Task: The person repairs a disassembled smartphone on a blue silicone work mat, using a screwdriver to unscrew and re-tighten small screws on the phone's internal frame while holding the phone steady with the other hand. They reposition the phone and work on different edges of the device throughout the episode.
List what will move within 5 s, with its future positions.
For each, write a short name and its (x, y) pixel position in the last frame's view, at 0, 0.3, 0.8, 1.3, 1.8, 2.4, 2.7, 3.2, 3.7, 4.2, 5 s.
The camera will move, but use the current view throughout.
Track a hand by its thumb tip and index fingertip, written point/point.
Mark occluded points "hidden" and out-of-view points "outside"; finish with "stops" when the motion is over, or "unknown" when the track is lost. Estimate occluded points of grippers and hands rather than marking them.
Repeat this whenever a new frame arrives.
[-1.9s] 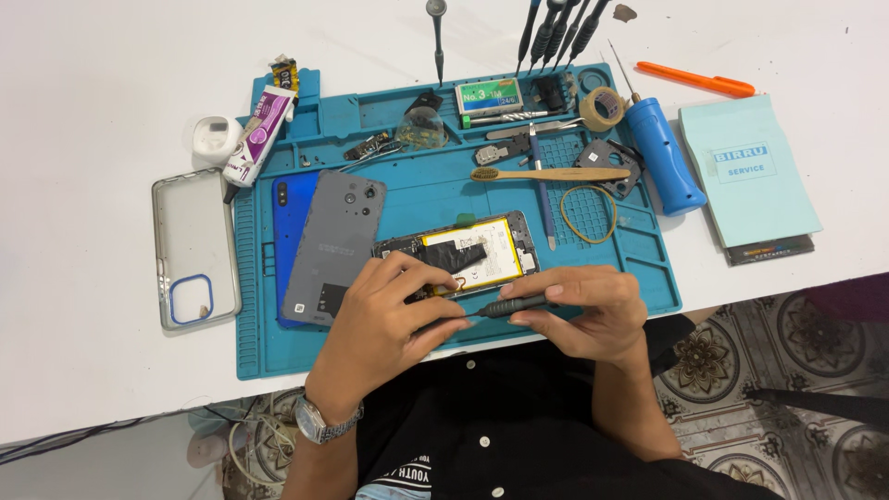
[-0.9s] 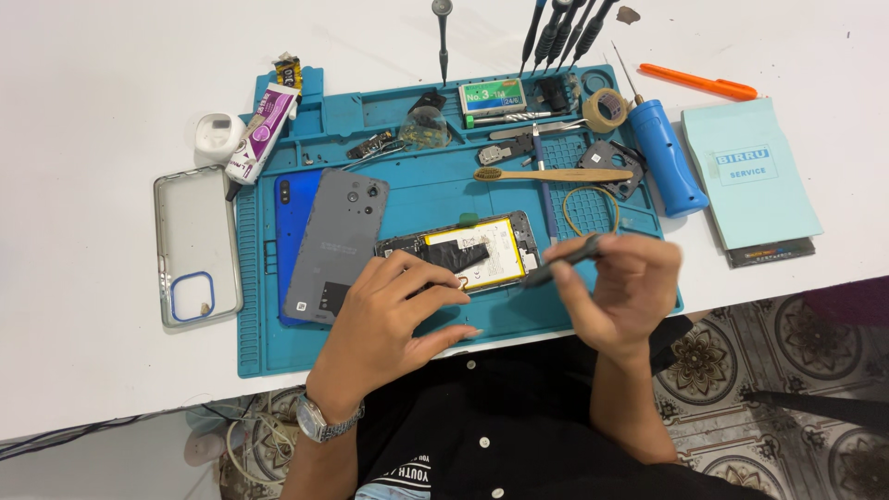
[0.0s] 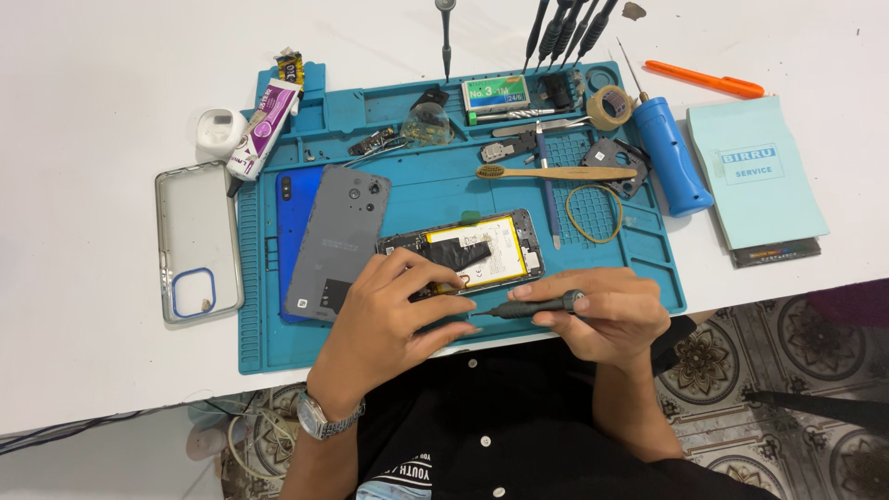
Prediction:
dark grey precision screwdriver: (531, 307) (529, 309) (528, 309) (526, 311) (523, 311) (521, 311) (519, 310) (572, 235) (566, 225) (564, 223) (546, 194)
left hand: (472, 338)/(468, 307) (473, 333)/(470, 314) (473, 332)/(465, 315) (473, 334)/(463, 317) (473, 333)/(463, 316) (472, 334)/(462, 317) (473, 342)/(464, 309) (474, 317)/(431, 233) (473, 316)/(439, 248) stops
right hand: (542, 312)/(576, 293) (540, 316)/(573, 295) (537, 317)/(575, 300) (532, 315)/(572, 299) (528, 318)/(567, 301) (526, 317)/(566, 310) (526, 317)/(567, 307) (578, 237)/(612, 233) (570, 230)/(600, 229) (567, 228)/(597, 226) (545, 216)/(560, 172)

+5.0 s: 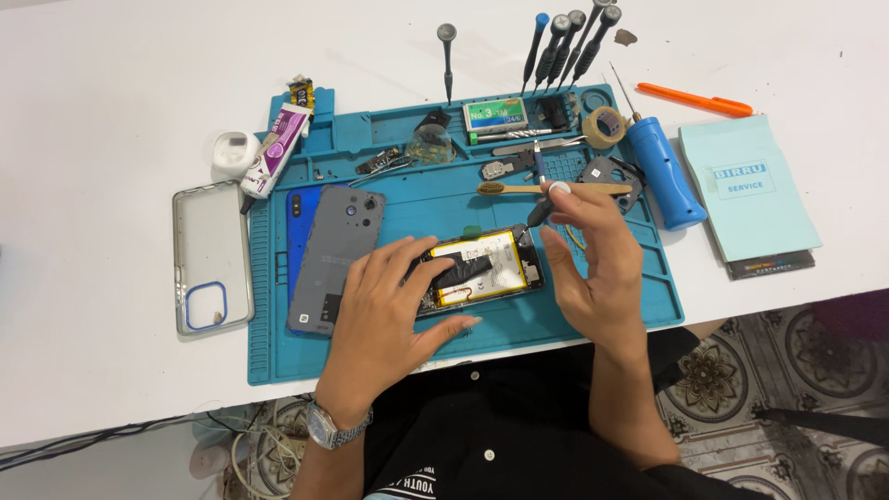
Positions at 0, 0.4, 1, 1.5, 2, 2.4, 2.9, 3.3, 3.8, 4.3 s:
dark grey precision screwdriver: (543, 208) (541, 210) (541, 216) (550, 216) (553, 216) (554, 219) (500, 310) (521, 294) (519, 308) (522, 308)
left hand: (478, 324)/(444, 261) (476, 320)/(444, 262) (476, 320)/(442, 262) (477, 319)/(443, 261) (466, 307)/(443, 262) (428, 277)/(434, 244) (426, 285)/(439, 258) (439, 312)/(451, 277) (466, 328)/(459, 308) (468, 328)/(455, 315)
right hand: (542, 230)/(555, 188) (539, 235)/(553, 194) (536, 244)/(553, 208) (549, 235)/(564, 213) (544, 227)/(569, 205) (544, 234)/(573, 211) (500, 321)/(524, 301) (519, 308)/(560, 283) (521, 320)/(563, 294) (523, 321)/(568, 295)

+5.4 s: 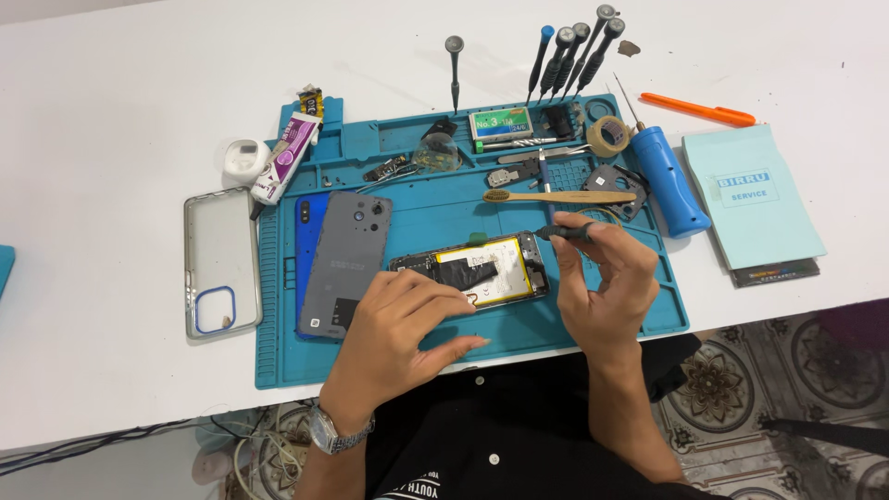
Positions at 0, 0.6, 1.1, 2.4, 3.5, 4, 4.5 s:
dark grey precision screwdriver: (567, 232) (556, 229) (541, 225) (541, 222) (537, 230) (548, 235) (518, 301)
left hand: (483, 346)/(465, 310) (483, 343)/(465, 312) (484, 343)/(466, 310) (306, 406)/(366, 284) (318, 402)/(395, 307) (324, 394)/(400, 306) (339, 369)/(403, 304)
right hand: (558, 239)/(598, 228) (550, 236)/(581, 220) (539, 246)/(557, 211) (531, 251)/(561, 206) (528, 251)/(552, 220) (543, 244)/(572, 229) (514, 318)/(539, 286)

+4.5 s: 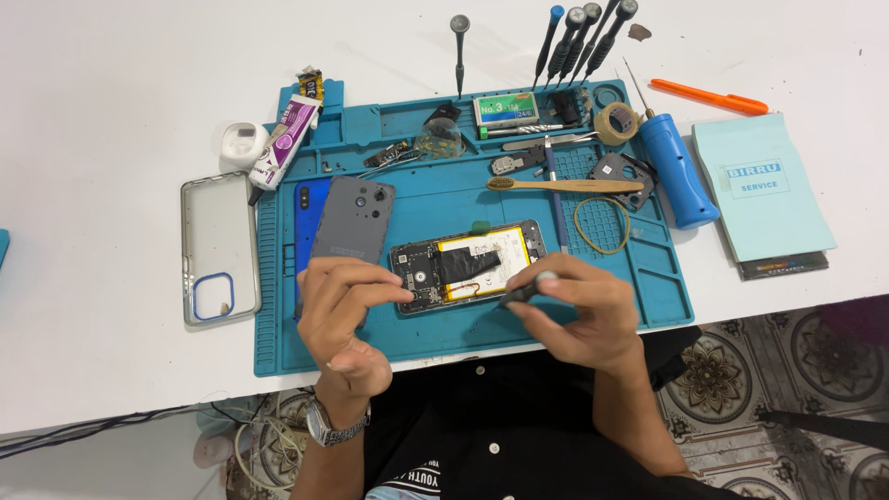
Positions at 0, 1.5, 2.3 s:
left hand: (339, 359)/(404, 294) (482, 342)/(457, 300) (481, 337)/(473, 320)
right hand: (517, 308)/(544, 277) (523, 305)/(565, 267) (525, 314)/(570, 272)

